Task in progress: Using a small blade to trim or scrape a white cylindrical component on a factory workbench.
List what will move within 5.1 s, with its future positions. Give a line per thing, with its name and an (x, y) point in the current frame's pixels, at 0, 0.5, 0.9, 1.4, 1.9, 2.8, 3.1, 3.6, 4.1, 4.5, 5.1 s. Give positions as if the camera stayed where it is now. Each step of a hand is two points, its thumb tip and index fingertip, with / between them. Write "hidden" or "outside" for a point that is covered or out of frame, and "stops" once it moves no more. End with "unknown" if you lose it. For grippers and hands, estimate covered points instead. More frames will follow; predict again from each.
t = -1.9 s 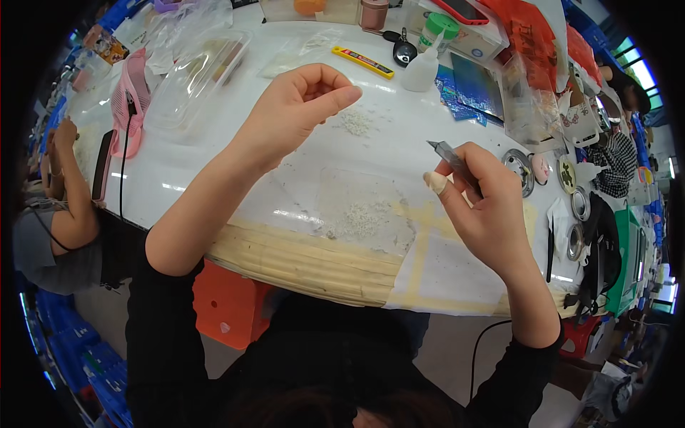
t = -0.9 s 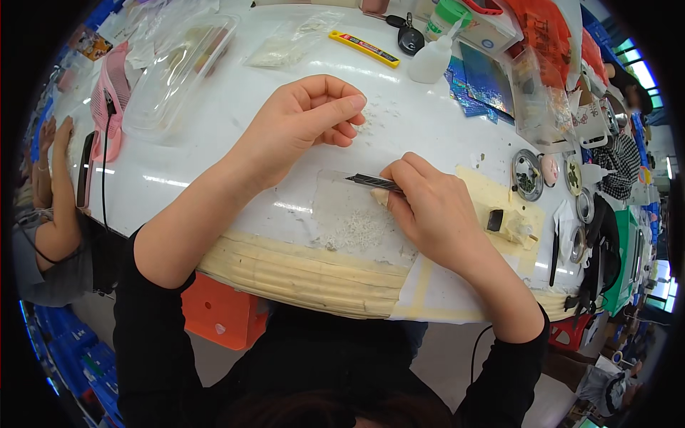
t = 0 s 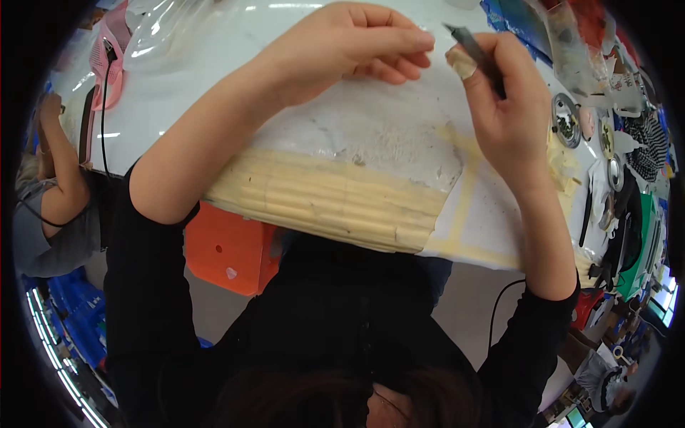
grey metal craft knife: (478, 57) (486, 71) (493, 82) (477, 28) (443, 78) (499, 77) (462, 93) (434, 127) (442, 90) (457, 68) (470, 103)
tiny white cylindrical component: hidden hidden hidden hidden hidden hidden hidden hidden hidden (426, 69) (430, 87)
left hand: (428, 50)/(423, 48) (423, 40)/(422, 25) (416, 28)/(401, 1) (408, 37)/(400, 19) (411, 64)/(404, 36) (425, 47)/(428, 48) (429, 73)/(425, 76) (424, 98)/(416, 100) (414, 78)/(404, 74) (422, 66)/(414, 73) (414, 87)/(414, 86)
right hand: (462, 63)/(469, 50) (462, 58)/(462, 51) (463, 62)/(453, 48) (473, 50)/(472, 44) (448, 91)/(435, 67) (480, 76)/(477, 55) (452, 88)/(456, 69) (442, 113)/(440, 85) (439, 99)/(444, 74) (458, 85)/(462, 68) (449, 107)/(459, 80)

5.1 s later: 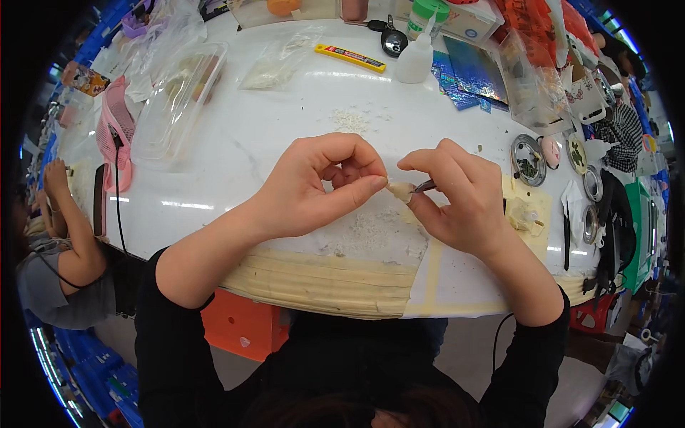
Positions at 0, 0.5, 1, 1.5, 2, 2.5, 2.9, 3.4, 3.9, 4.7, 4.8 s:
grey metal craft knife: (425, 186) (422, 199) (420, 186) (405, 175) (404, 179) (406, 179) (403, 182) (403, 183) (406, 181) (439, 199) (440, 194)
right hand: (409, 191)/(410, 171) (410, 191)/(401, 177) (400, 194)/(398, 178) (395, 199)/(415, 175) (395, 194)/(419, 182) (391, 193)/(418, 184) (394, 195)/(415, 185) (394, 194)/(417, 185) (398, 195)/(409, 181) (404, 189)/(395, 169) (403, 190)/(393, 169)

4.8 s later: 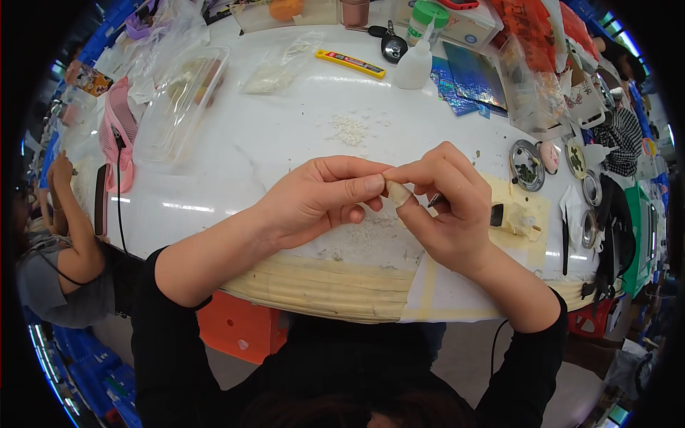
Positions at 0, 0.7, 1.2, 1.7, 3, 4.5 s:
grey metal craft knife: (437, 200) (441, 205) (441, 201) (412, 175) (401, 189) (407, 189)
tiny white cylindrical component: hidden hidden (385, 178) (383, 181) hidden (363, 153)
left hand: (373, 176)/(387, 179) (376, 180)/(376, 185) (374, 186)/(375, 186) (372, 188)/(372, 183) (361, 191)/(376, 187) (355, 160)/(354, 156)
right hand: (400, 196)/(390, 174) (410, 195)/(388, 175) (407, 194)/(391, 177) (389, 201)/(413, 179) (402, 197)/(420, 190) (401, 201)/(420, 191)

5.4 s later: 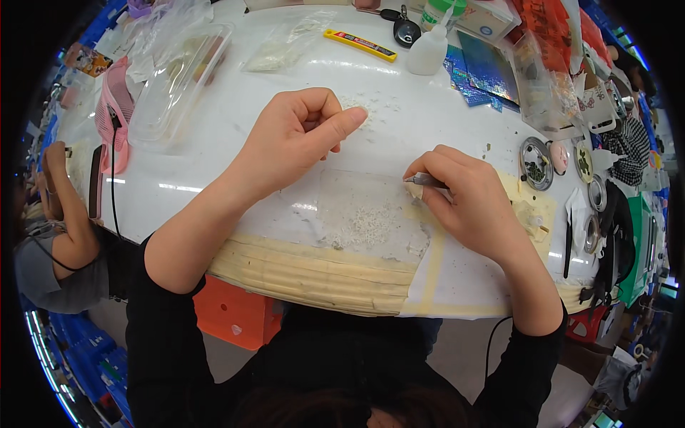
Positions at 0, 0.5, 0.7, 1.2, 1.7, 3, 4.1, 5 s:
grey metal craft knife: (426, 180) (432, 167) (436, 171) (434, 191) (445, 188) (452, 181) (438, 194) (412, 170)
left hand: (357, 117)/(337, 137) (374, 147)/(381, 143) (387, 178)/(402, 169) (362, 124)/(371, 130) (366, 133)/(376, 139) (382, 167)/(382, 171) (378, 181)/(378, 171) (375, 177)/(380, 167)
right hand: (426, 189)/(423, 178) (425, 177)/(420, 165) (421, 173)/(417, 158) (427, 201)/(427, 191) (435, 202)/(438, 193) (415, 182)/(402, 166) (413, 187)/(406, 169) (391, 183)/(425, 174)

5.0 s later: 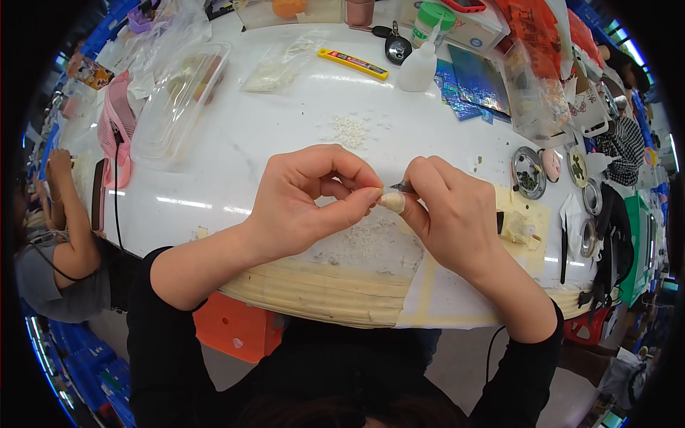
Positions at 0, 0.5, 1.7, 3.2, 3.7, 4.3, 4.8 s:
grey metal craft knife: (404, 186) (402, 187) (400, 190) (425, 229) (422, 228) (410, 232) (401, 190)
right hand: (384, 199)/(416, 190) (388, 198)/(415, 192) (394, 199)/(413, 194) (411, 219)/(383, 172) (406, 198)/(392, 184) (405, 199)/(396, 188) (384, 203)/(411, 191)

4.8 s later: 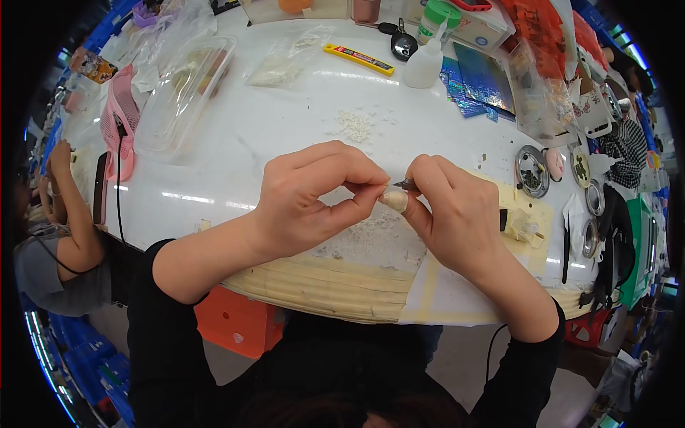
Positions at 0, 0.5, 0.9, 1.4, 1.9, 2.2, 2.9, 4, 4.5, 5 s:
grey metal craft knife: (407, 185) (406, 184) (407, 185) (406, 186) (404, 190) (407, 185) (405, 188) (402, 196) (427, 176) (443, 197)
left hand: (366, 187)/(382, 177) (368, 188)/(382, 180) (368, 188)/(382, 180) (368, 189)/(380, 182) (368, 190)/(381, 185) (368, 190)/(380, 184) (369, 192)/(383, 186) (340, 135)/(340, 130) (383, 198)/(393, 187) (377, 179)/(385, 179)
right hand: (389, 198)/(417, 186) (395, 192)/(419, 189) (396, 192)/(420, 188) (399, 193)/(419, 189) (399, 196)/(418, 193) (399, 194)/(423, 188) (410, 194)/(422, 191) (408, 205)/(408, 195) (413, 188)/(411, 172) (415, 188)/(401, 177)

